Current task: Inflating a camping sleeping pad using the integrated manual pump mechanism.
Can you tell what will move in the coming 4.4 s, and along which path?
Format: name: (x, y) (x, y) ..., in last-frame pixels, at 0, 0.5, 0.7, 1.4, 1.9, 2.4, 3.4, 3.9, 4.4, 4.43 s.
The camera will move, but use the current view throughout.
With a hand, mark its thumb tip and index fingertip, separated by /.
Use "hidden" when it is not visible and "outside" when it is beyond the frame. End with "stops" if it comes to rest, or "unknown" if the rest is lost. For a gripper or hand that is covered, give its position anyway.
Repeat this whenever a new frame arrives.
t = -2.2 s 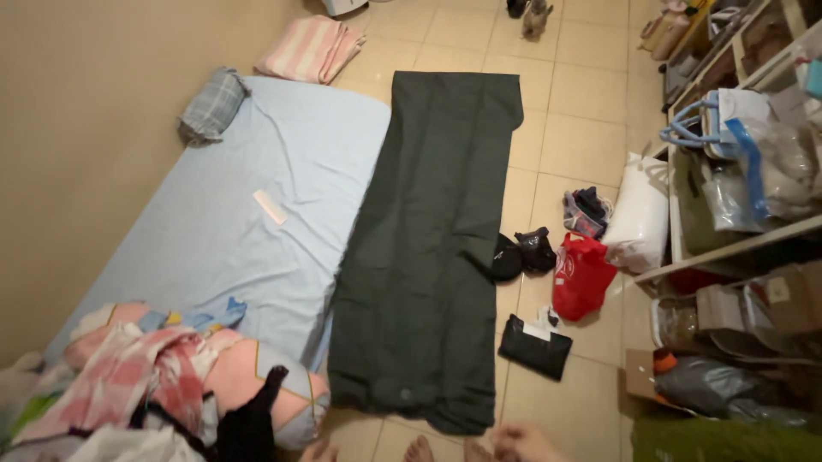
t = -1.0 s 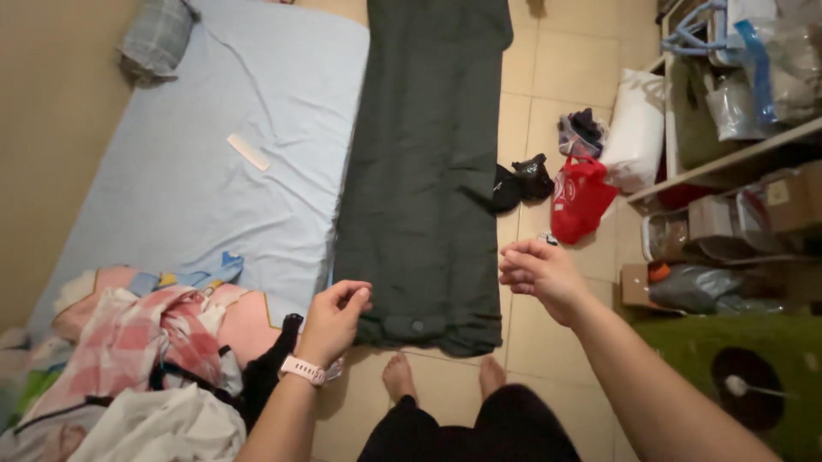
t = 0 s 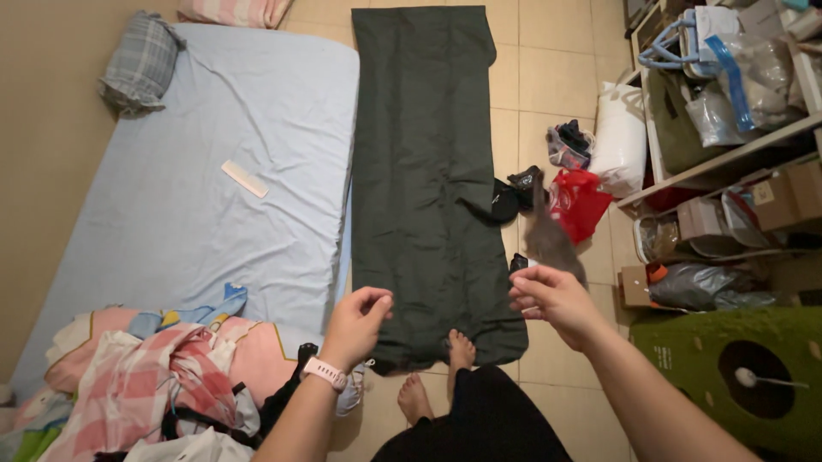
left hand: (388, 300)/(391, 299) (393, 287)/(395, 286) (395, 286)/(397, 285) (398, 273)/(401, 273) (392, 270)/(396, 269) (386, 267)/(392, 266) (378, 262)/(384, 260) stops
right hand: (521, 281)/(517, 282) (509, 267)/(503, 266) (511, 270)/(505, 268) (511, 274)/(503, 272) (512, 263)/(505, 261) (517, 263)/(508, 260) (513, 251)/(505, 247) (511, 250)/(504, 247) stops

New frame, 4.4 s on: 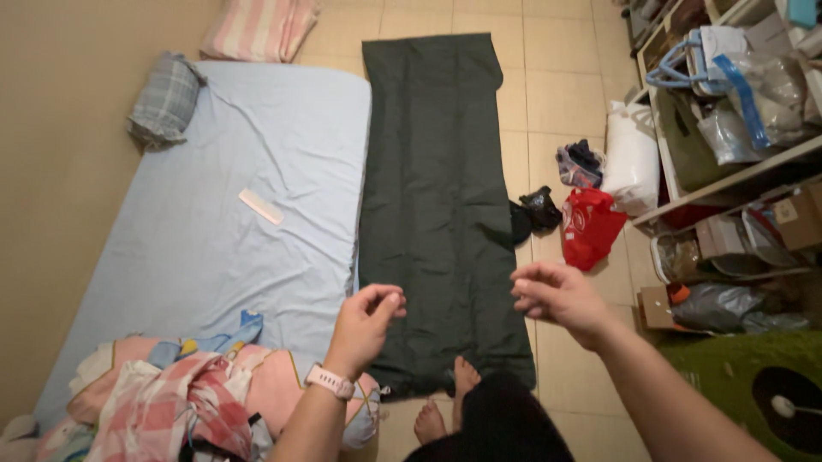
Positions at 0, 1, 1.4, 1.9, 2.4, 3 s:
dark green sleeping pad: (435, 204) (435, 204) (435, 204) (435, 204) (435, 204) (445, 281)
left hand: (395, 292)/(400, 291) (383, 308)/(390, 304) (410, 324)/(415, 322) (450, 341)/(453, 340) (453, 381)/(451, 384) (440, 371)/(437, 369)
right hand: (524, 279)/(518, 276) (535, 274)/(527, 271) (575, 303)/(567, 301) (608, 331)/(599, 331) (515, 366)/(516, 367) (467, 375)/(465, 374)

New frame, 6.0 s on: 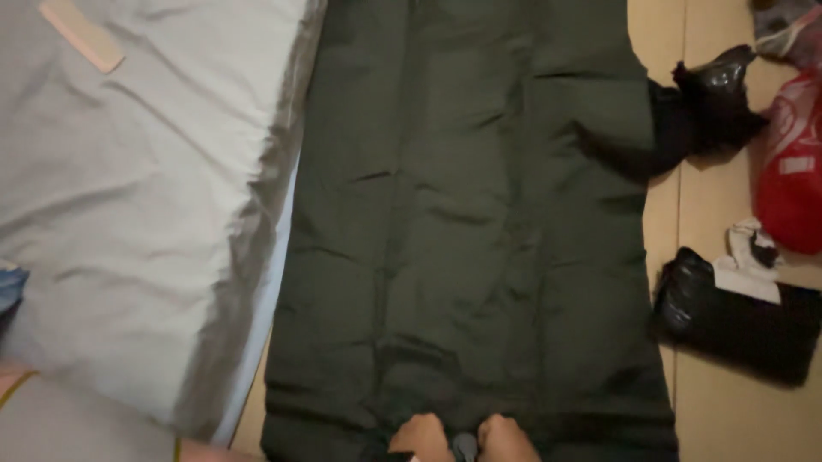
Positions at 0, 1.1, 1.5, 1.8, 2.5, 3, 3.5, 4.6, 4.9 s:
dark green sleeping pad: (469, 193) (454, 305) (455, 296) (453, 290) (450, 278) (448, 269) (453, 251) (449, 261) (454, 260)
right hand: (486, 449)/(488, 446) (483, 445)/(481, 445) (479, 380)/(475, 377) (483, 354)/(479, 350) (481, 373)/(479, 370) (482, 386)/(479, 383) (476, 394)/(473, 390) (480, 415)/(479, 415) (477, 412)/(475, 410)

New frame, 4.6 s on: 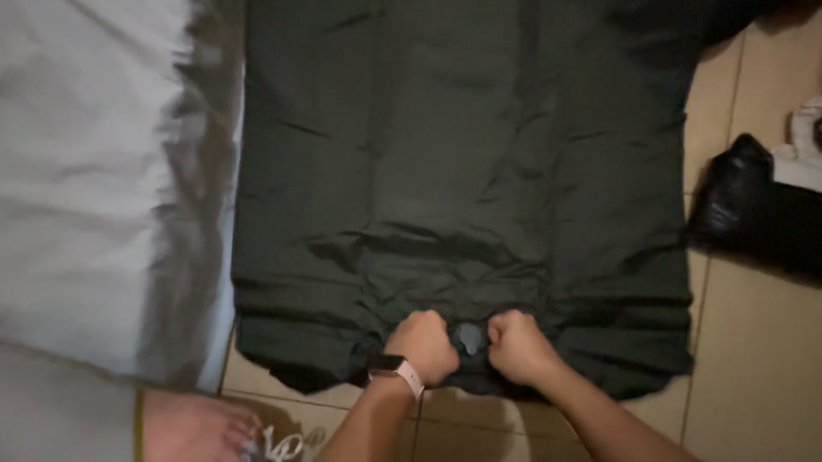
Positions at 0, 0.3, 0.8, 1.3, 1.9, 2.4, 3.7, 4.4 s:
right hand: (498, 349)/(497, 349) (495, 346)/(492, 344) (492, 351)/(490, 349) (495, 351)/(494, 349) (487, 340)/(485, 340) (495, 353)/(488, 348) (486, 358)/(485, 359) (480, 352)/(478, 352)

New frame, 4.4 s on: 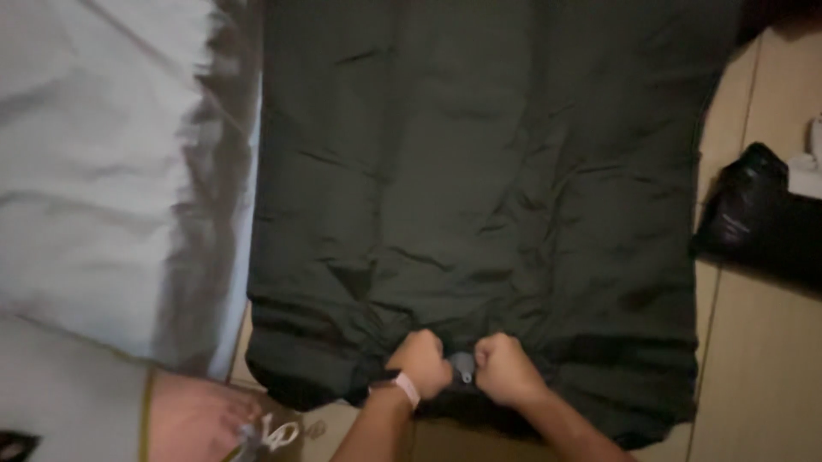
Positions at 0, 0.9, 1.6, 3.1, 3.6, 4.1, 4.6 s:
dark green sleeping pad: (478, 193) (476, 202) (475, 191) (472, 169) (480, 153) (477, 122) (465, 132)
left hand: (442, 370)/(437, 367) (442, 386)/(436, 383) (445, 379)/(432, 367) (445, 287)/(421, 250) (446, 282)/(421, 247) (448, 272)/(424, 235) (440, 277)/(416, 241)
right hand: (483, 372)/(482, 371) (494, 392)/(490, 389) (496, 370)/(502, 354) (487, 295)/(494, 260) (486, 295)/(493, 257) (486, 284)/(491, 247) (489, 291)/(493, 257)

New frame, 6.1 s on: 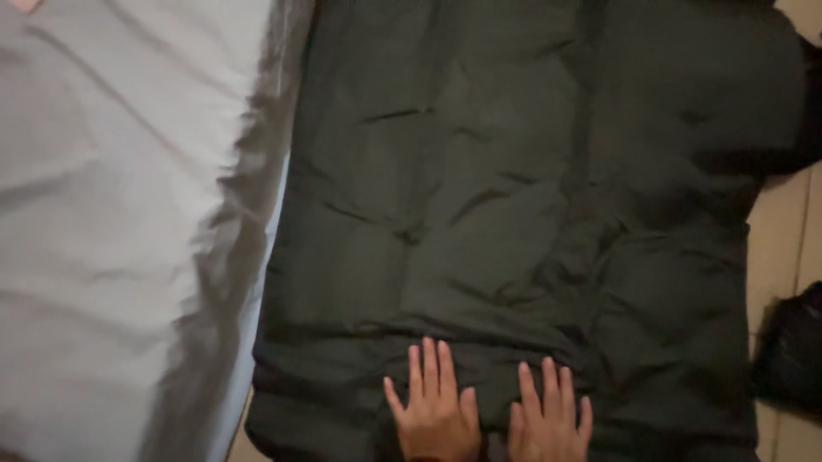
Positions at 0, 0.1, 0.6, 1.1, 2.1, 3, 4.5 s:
dark green sleeping pad: (516, 212) (505, 214) (505, 215) (506, 225) (507, 198) (504, 201) (498, 211)
left hand: (467, 381)/(436, 337) (464, 378)/(434, 333) (463, 377)/(433, 334) (467, 385)/(437, 342) (464, 378)/(433, 335) (462, 368)/(432, 326) (460, 364)/(430, 325)

